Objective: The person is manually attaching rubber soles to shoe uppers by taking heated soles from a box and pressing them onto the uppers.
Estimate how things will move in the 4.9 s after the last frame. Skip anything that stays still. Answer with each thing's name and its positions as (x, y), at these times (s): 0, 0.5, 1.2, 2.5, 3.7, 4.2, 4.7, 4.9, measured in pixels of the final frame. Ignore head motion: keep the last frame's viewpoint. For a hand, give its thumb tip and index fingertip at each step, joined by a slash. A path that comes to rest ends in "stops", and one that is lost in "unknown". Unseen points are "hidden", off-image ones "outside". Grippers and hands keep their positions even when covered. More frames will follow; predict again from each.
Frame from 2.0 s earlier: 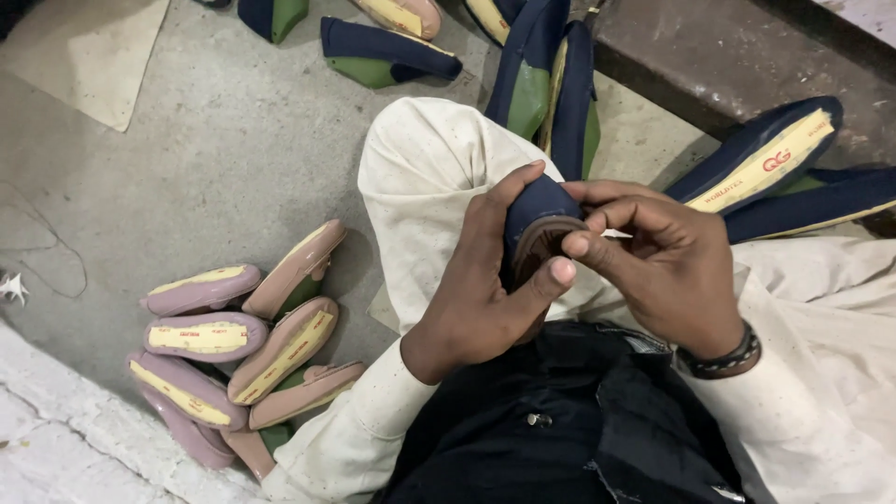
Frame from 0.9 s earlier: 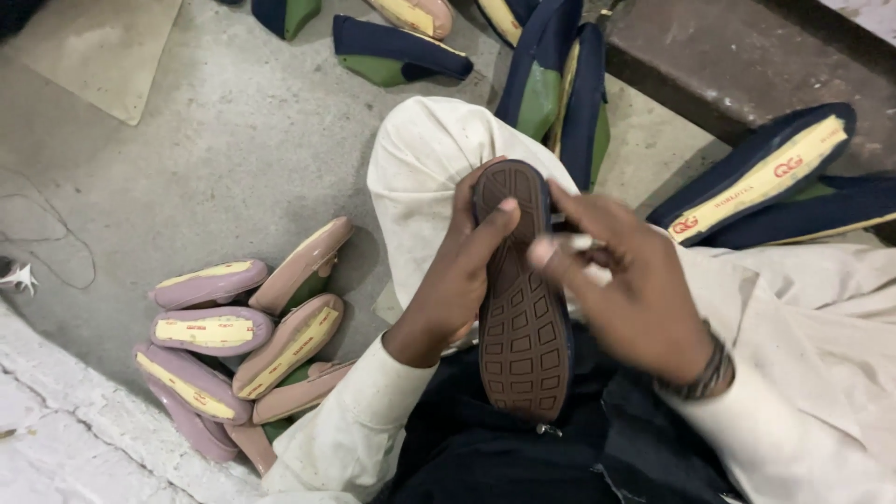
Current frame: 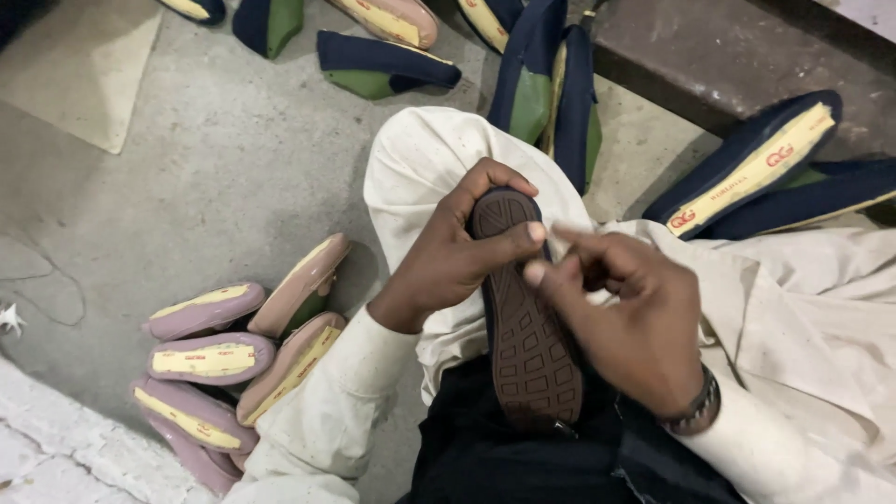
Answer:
navy shoe with brown rubber sole: (526, 308) (515, 305) (522, 308) (537, 262) (569, 255) (580, 251) stops
left hand: (542, 230)/(532, 201) (524, 297)/(514, 191) (554, 259)/(518, 201) (559, 268)/(524, 248) (627, 278)/(568, 241) (636, 284)/(603, 226) (595, 261)/(568, 222) (596, 262)/(565, 227)
right hand: (534, 269)/(549, 231) (517, 332)/(553, 313) (529, 313)/(541, 273) (572, 295)/(587, 299) (613, 315)/(627, 261) (612, 329)/(639, 251) (601, 354)/(640, 264) (609, 344)/(635, 265)

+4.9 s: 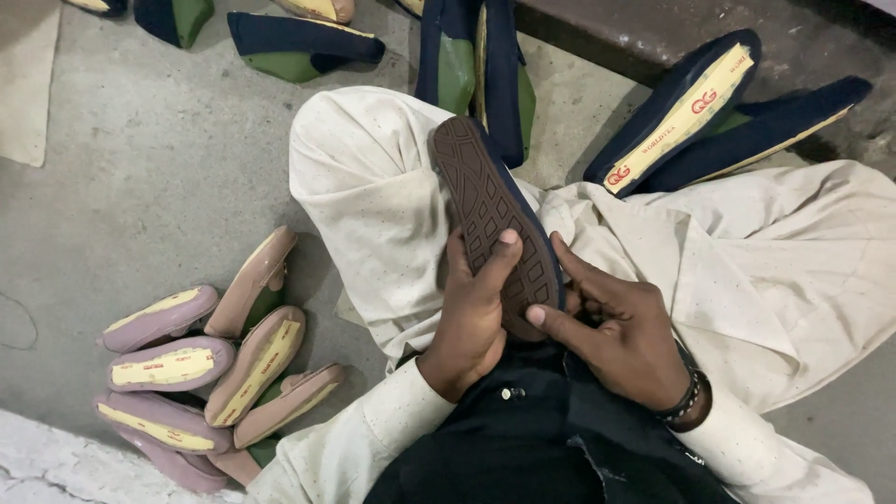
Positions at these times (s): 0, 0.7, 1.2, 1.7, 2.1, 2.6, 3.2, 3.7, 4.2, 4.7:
navy shoe with brown rubber sole: (498, 227) (509, 227) (483, 247) (495, 244) (492, 250) (496, 266) (524, 280) (425, 211) (363, 238) (427, 267)
left hand: (509, 236)/(490, 201) (540, 241)/(484, 202) (469, 253)/(445, 143) (503, 269)/(466, 167) (501, 248)/(466, 176) (483, 223)/(481, 177) (492, 155)/(503, 194) (259, 90)/(293, 183) (316, 195)/(306, 160) (424, 220)/(438, 170)
right hand: (538, 314)/(556, 233) (531, 198)/(555, 155) (550, 311)/(546, 253) (528, 302)/(539, 254) (496, 265)/(518, 226) (497, 246)/(513, 226) (517, 110)/(528, 183) (492, 307)/(481, 189) (471, 323)/(443, 212) (467, 250)/(451, 167)

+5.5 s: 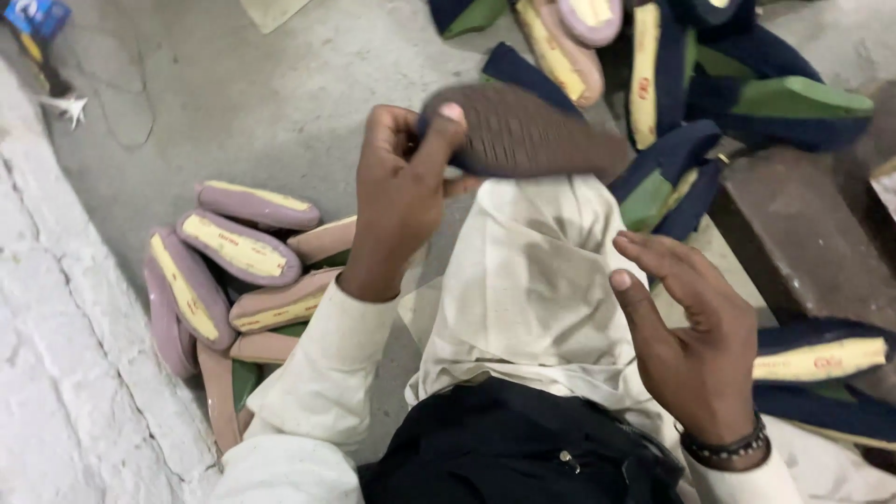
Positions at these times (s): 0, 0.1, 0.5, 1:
navy shoe with brown rubber sole: (521, 134) (467, 93) (341, 60) (328, 48)
left hand: (452, 111)/(429, 137) (423, 102)/(396, 134) (347, 84)/(336, 112) (466, 141)/(473, 134)
right hand: (616, 275)/(621, 242) (583, 234)/(577, 217) (394, 106)/(376, 64) (473, 162)/(479, 163)

